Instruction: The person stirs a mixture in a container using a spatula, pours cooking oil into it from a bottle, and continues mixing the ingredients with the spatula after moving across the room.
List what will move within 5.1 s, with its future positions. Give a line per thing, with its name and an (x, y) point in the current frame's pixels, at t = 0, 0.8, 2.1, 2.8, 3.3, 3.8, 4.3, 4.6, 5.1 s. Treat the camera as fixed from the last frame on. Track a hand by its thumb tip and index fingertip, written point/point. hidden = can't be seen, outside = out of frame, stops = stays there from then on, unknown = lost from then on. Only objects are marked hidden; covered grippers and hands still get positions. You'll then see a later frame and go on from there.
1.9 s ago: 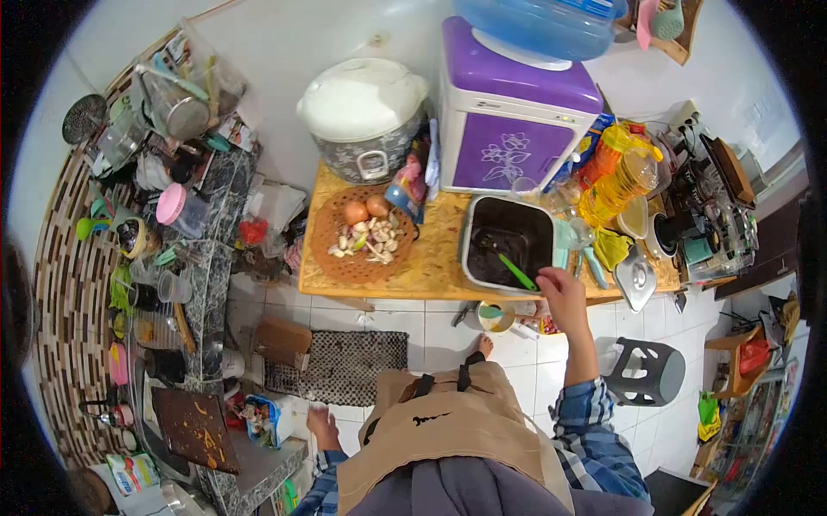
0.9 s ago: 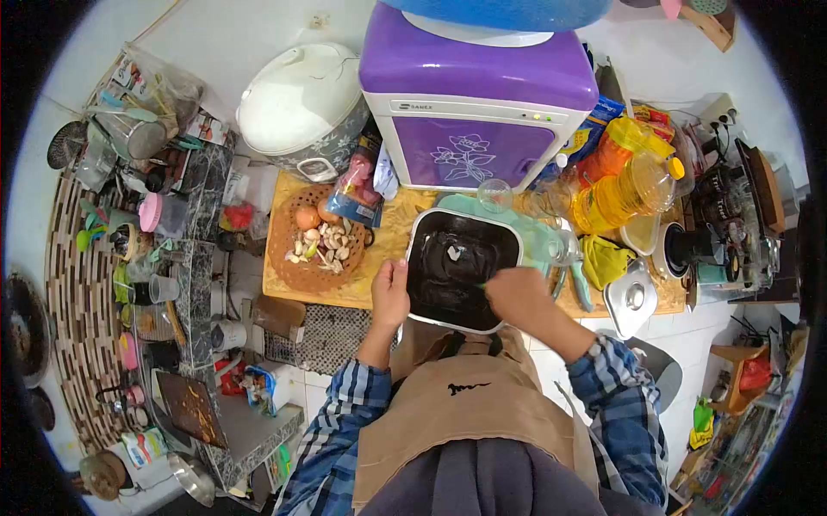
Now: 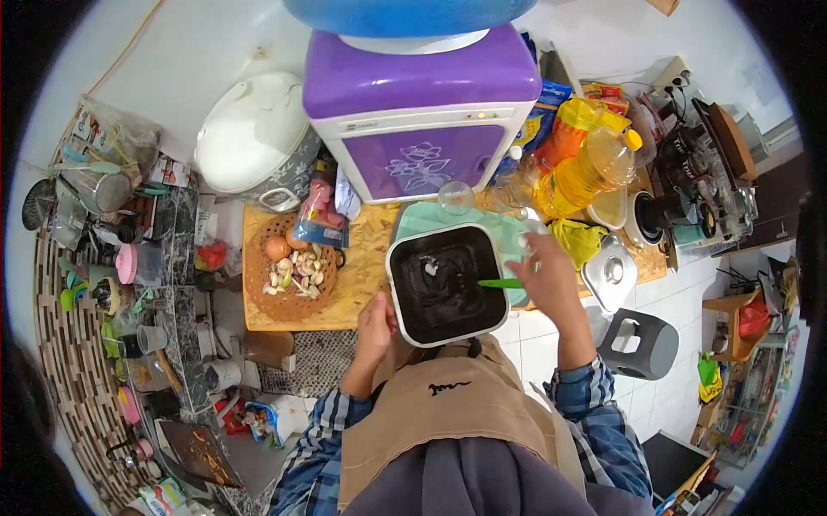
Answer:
cooking oil bottle: (584, 174) (583, 176) (327, 302) (350, 291) (349, 285) (352, 277) (344, 288) (347, 294) (343, 339)
yellow bottle cap: (632, 139) hidden (272, 319) hidden hidden hidden hidden hidden hidden
left hand: (374, 293)/(392, 312) (328, 301)/(347, 315) (364, 329)/(335, 295) (373, 318)/(348, 290) (372, 316)/(346, 286) (373, 319)/(348, 288) (350, 335)/(349, 296) (352, 344)/(345, 291) (355, 381)/(348, 323)
right hand: (513, 266)/(528, 240) (619, 129)/(636, 137) (252, 325)/(282, 309) (299, 333)/(312, 304) (313, 335)/(295, 314) (352, 294)/(342, 294) (339, 340)/(358, 304) (326, 355)/(346, 309) (334, 378)/(341, 351)

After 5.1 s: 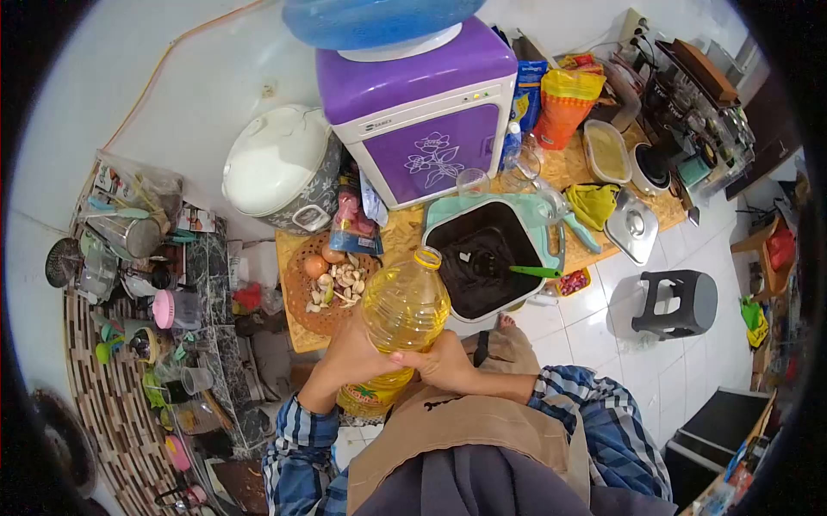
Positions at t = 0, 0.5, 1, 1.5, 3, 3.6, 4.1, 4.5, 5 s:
cooking oil bottle: (394, 329) (403, 329) (403, 332) (403, 332) (381, 298) (375, 281) (373, 282) (372, 295) (380, 289)
left hand: (414, 353)/(398, 298) (425, 352)/(417, 301) (427, 353)/(420, 310) (425, 354)/(421, 312) (409, 332)/(394, 288) unknown
right hand: (392, 355)/(394, 334) (407, 346)/(406, 353) (412, 341)/(405, 353) (411, 342)/(408, 354) (397, 342)/(413, 302) (402, 318)/(405, 270) (349, 244)/(342, 227) (331, 280)/(315, 263) (347, 302)/(325, 266)

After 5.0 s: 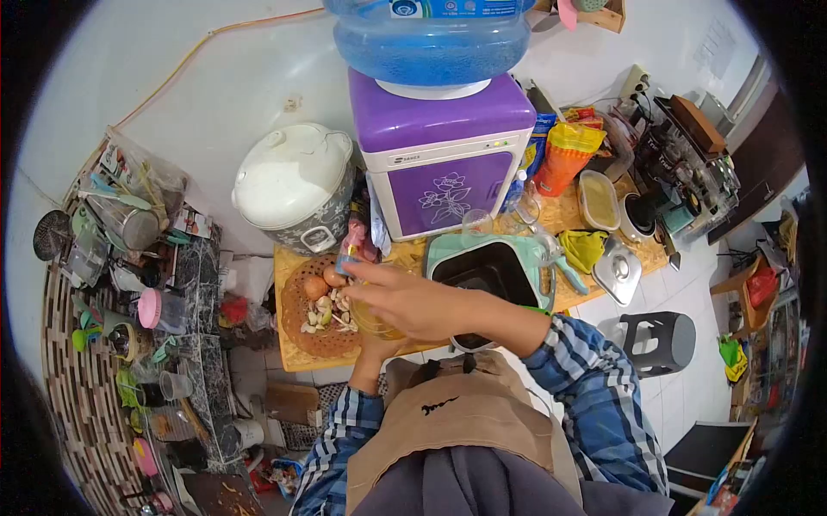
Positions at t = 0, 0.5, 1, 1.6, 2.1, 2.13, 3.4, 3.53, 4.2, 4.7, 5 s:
green-handled spatula: (539, 311) (539, 311) (539, 311) (539, 311) (539, 311) (539, 311) (486, 300) (492, 291) (492, 311) (494, 312) (478, 299)
cooking oil bottle: (379, 316) (381, 315) (379, 319) (434, 305) (612, 179) (608, 180) (575, 186) stops
yellow bottle cap: hidden hidden hidden (512, 255) (652, 130) (648, 130) (607, 145) stops
left hand: (414, 333)/(394, 303) (412, 331)/(389, 301) (412, 327)/(388, 296) (379, 367)/(312, 305) (375, 353)/(340, 335) (375, 353)/(341, 335) (439, 301)/(433, 298) (440, 302)/(434, 297) (437, 297)/(432, 291) stops
right hand: (369, 322)/(352, 286) (356, 292)/(386, 283) (351, 299)/(372, 284) (478, 252)/(491, 243) (642, 120)/(653, 124) (639, 121)/(649, 125) (507, 311)/(510, 310) (505, 302)/(509, 301) (510, 312)/(510, 313) (511, 311)/(510, 309) (493, 309)/(493, 307)

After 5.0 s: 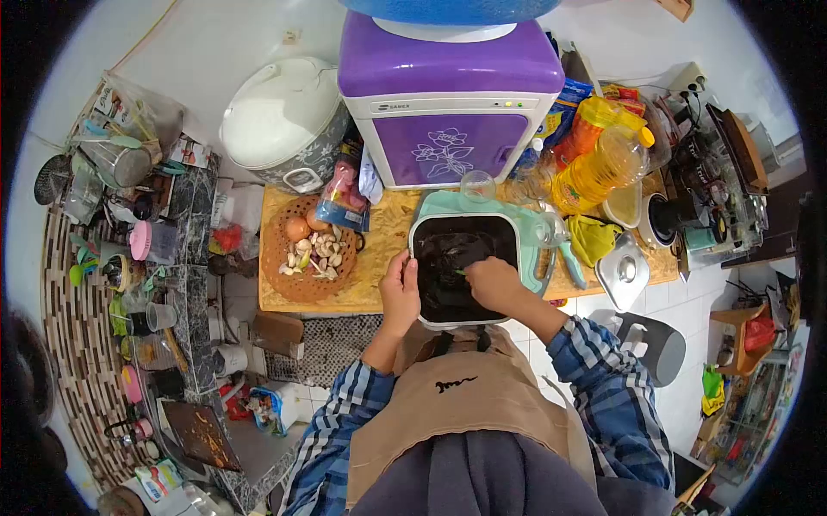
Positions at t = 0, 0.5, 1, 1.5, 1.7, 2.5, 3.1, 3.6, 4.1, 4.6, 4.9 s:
square metal container of dark mixture: (464, 268) (468, 267) (468, 267) (467, 265) (467, 266) (458, 280) (544, 412) (586, 504) (604, 503) (636, 502) (641, 511)
green-handled spatula: (461, 272) (461, 278) (461, 284) (456, 291) (454, 294) (445, 306) (544, 378) (565, 477) (566, 484) (598, 492) (610, 488)
left hand: (413, 261)/(411, 252) (419, 258)/(416, 250) (418, 255)/(416, 248) (418, 256)/(414, 247) (422, 255)/(416, 262) (414, 295)/(419, 282) (497, 390)/(505, 392) (566, 478)/(569, 482) (595, 482)/(617, 472) (630, 481)/(630, 484) (635, 490)/(634, 495)
right hand: (475, 287)/(476, 284) (482, 267)/(484, 267) (478, 292)/(481, 291) (490, 286)/(494, 285) (476, 284)/(478, 285) (464, 322)/(467, 321) (545, 402)/(551, 393) (556, 493)/(559, 488) (566, 496)/(562, 495) (599, 502)/(595, 502) (611, 496)/(607, 494)

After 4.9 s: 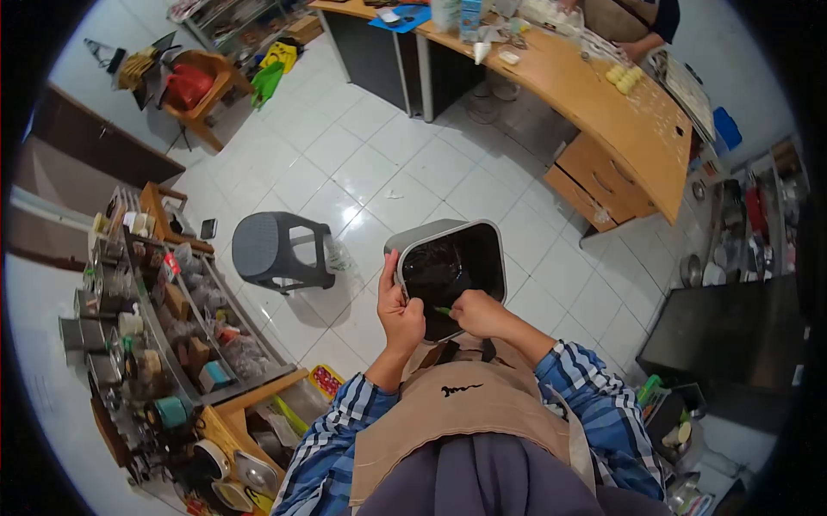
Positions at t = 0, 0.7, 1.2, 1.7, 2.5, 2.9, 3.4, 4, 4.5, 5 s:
square metal container of dark mixture: (448, 277) (538, 237) (617, 273) (621, 348) (607, 502) outside outside (641, 508) (638, 514) (634, 504)
green-handled spatula: (442, 310) (567, 265) (618, 302) (634, 376) outside outside outside outside stops
left hand: (415, 297)/(424, 287) (508, 253)/(517, 245) (591, 269)/(605, 264) (607, 327)/(619, 332) (614, 486)/(617, 492) (608, 512)/outside outside (647, 503)/(656, 494) outside/(643, 513) outside/(629, 508)
right hand: (452, 315)/(453, 315) (567, 285)/(567, 285) (601, 322)/(597, 324) (610, 391)/(613, 393) outside outside outside outside outside unknown

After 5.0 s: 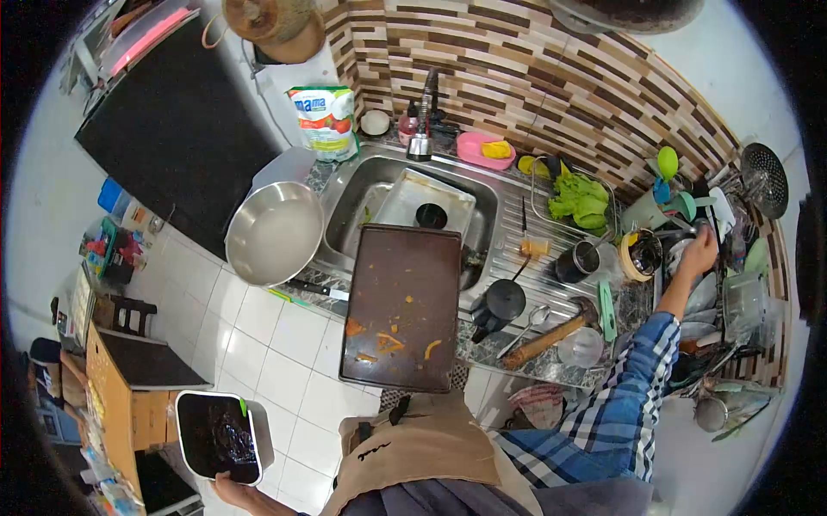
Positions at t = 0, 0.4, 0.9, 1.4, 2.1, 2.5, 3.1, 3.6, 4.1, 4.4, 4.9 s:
square metal container of dark mixture: (220, 437) (205, 482) outside outside outside (131, 498) (111, 459) (103, 451) stops
green-handled spatula: (243, 409) (243, 409) (243, 409) (243, 409) (243, 409) (243, 409) (243, 409) (109, 446) (100, 441) (107, 441) (107, 444)
metal spoon: hidden (396, 340) (210, 446) (142, 439) (135, 396) (120, 396) (119, 378) (111, 393) stops
left hand: (225, 472)/(211, 464) (216, 510)/(204, 505) outside outside outside (138, 511)/(135, 512) (116, 473)/(112, 471) (107, 461)/(103, 456) stops
right hand: (703, 225)/(705, 226) (406, 245)/(403, 254) (217, 459)/(221, 461) (144, 441)/(147, 441) (138, 397)/(140, 398) (125, 401)/(125, 399) (123, 385)/(123, 382) (108, 446)/(108, 441) (99, 439)/(99, 437) (107, 441)/(106, 438) (106, 442)/(105, 440)

